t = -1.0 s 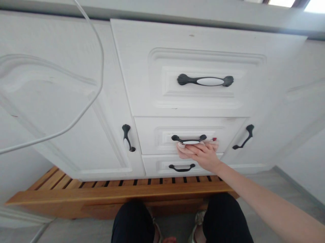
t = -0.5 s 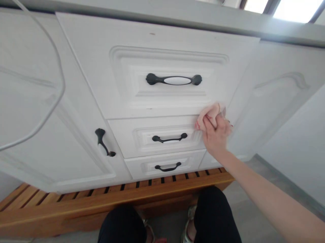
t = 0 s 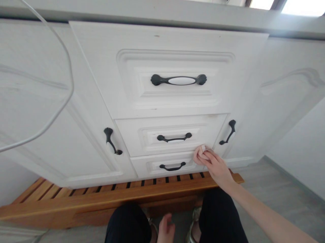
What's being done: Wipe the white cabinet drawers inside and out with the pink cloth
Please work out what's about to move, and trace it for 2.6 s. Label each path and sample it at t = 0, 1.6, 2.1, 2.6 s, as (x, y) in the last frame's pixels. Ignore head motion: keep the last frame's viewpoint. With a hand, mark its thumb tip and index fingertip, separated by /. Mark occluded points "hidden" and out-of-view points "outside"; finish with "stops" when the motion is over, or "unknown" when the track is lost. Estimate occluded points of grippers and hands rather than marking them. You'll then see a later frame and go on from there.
pink cloth: (201, 154) (199, 204) (145, 161) (135, 222)
white drawer with black handle: (171, 165) (170, 205) (173, 215) (175, 227)
left hand: (170, 215)/(170, 206) outside/(184, 223) unknown
right hand: (208, 162)/(199, 156) (214, 208)/(191, 197) (146, 157)/(142, 157) (140, 223)/(127, 221)

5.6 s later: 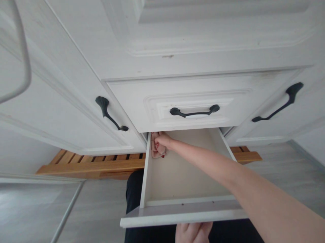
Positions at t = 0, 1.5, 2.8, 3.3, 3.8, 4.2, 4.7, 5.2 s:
pink cloth: (158, 148) (165, 190) (182, 152) (192, 157) (203, 163) (173, 175) (127, 199) (166, 190)
white drawer with black handle: (189, 197) (193, 200) (191, 194) (190, 193) (188, 195) (195, 197) (195, 203) (196, 198)
left hand: (198, 221)/(212, 218) (202, 223)/(212, 219) (200, 221)/(210, 218) (197, 222)/(210, 218) (199, 225)/(210, 219) (204, 227)/(211, 218) (203, 226)/(210, 219) (201, 224)/(210, 219)
right hand: (157, 144)/(153, 138) (173, 195)/(161, 187) (189, 155)/(177, 149) unknown

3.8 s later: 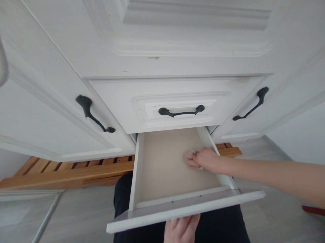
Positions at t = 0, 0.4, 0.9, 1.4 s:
pink cloth: (192, 160) (163, 174) (113, 204) (156, 190)
white drawer with black handle: (178, 192) (185, 193) (184, 199) (185, 195)
right hand: (193, 163)/(192, 163) (173, 173)/(159, 167) (128, 219)/(104, 214) (165, 183)/(149, 183)

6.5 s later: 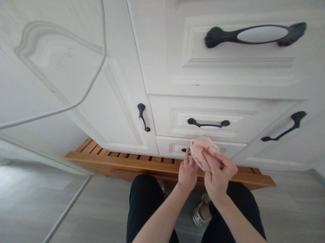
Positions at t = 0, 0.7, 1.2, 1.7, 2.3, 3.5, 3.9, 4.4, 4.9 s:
pink cloth: (202, 152) (151, 144) (181, 146) (213, 147) hidden (163, 149) (164, 155) (196, 166) (184, 154)
white drawer with black handle: (189, 148) (196, 150) stops
left hand: (195, 165)/(199, 154) (185, 231)/(188, 216) (186, 225)/(187, 217) (183, 222)/(185, 218) (182, 224)/(185, 219) (184, 222)/(186, 218) unknown
right hand: (209, 162)/(203, 154) (152, 154)/(151, 149) unknown

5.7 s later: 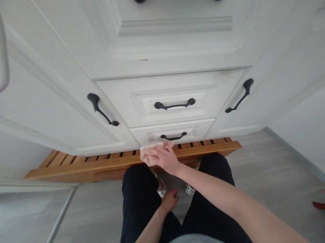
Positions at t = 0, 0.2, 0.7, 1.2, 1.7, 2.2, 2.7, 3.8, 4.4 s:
pink cloth: (150, 153) (133, 147) (192, 141) (199, 130) (194, 169) (206, 178) (201, 179) (188, 180) (185, 179)
left hand: (177, 197)/(179, 194) (176, 198)/(178, 195) (177, 198)/(179, 195) (175, 198)/(177, 195) (176, 189)/(176, 180) (199, 189)/(186, 171) (209, 198)/(210, 187) unknown
right hand: (154, 158)/(149, 156) (139, 151)/(132, 150) (197, 143)/(188, 142) (204, 134)/(199, 129) (199, 167)/(195, 158) (220, 174)/(209, 174) (207, 189)/(201, 173) (211, 170)/(194, 174) (197, 174)/(199, 159)

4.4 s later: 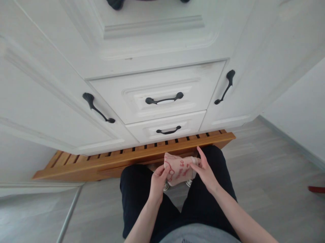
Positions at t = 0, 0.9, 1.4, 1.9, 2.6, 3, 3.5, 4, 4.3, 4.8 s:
pink cloth: (180, 169) (190, 176) (188, 175) (185, 174) (179, 175) (185, 177) (179, 168) (181, 173) (184, 167) (189, 176)
left hand: (171, 167)/(172, 168) (168, 163)/(180, 164) (179, 173)/(179, 168) (175, 173)/(174, 169) (176, 171)/(178, 167) (178, 174)/(181, 166) (176, 163)/(175, 161) (183, 169)/(182, 165) (179, 162)/(181, 161) (188, 176)/(192, 167)
right hand: (191, 163)/(193, 150) (196, 155)/(193, 156) (200, 175)/(192, 165) (199, 171)/(196, 168) (191, 180)/(189, 183) (193, 172)/(192, 181) (184, 180)/(181, 166) (190, 171)/(182, 170) (191, 176)/(182, 173) (195, 179)/(186, 177)

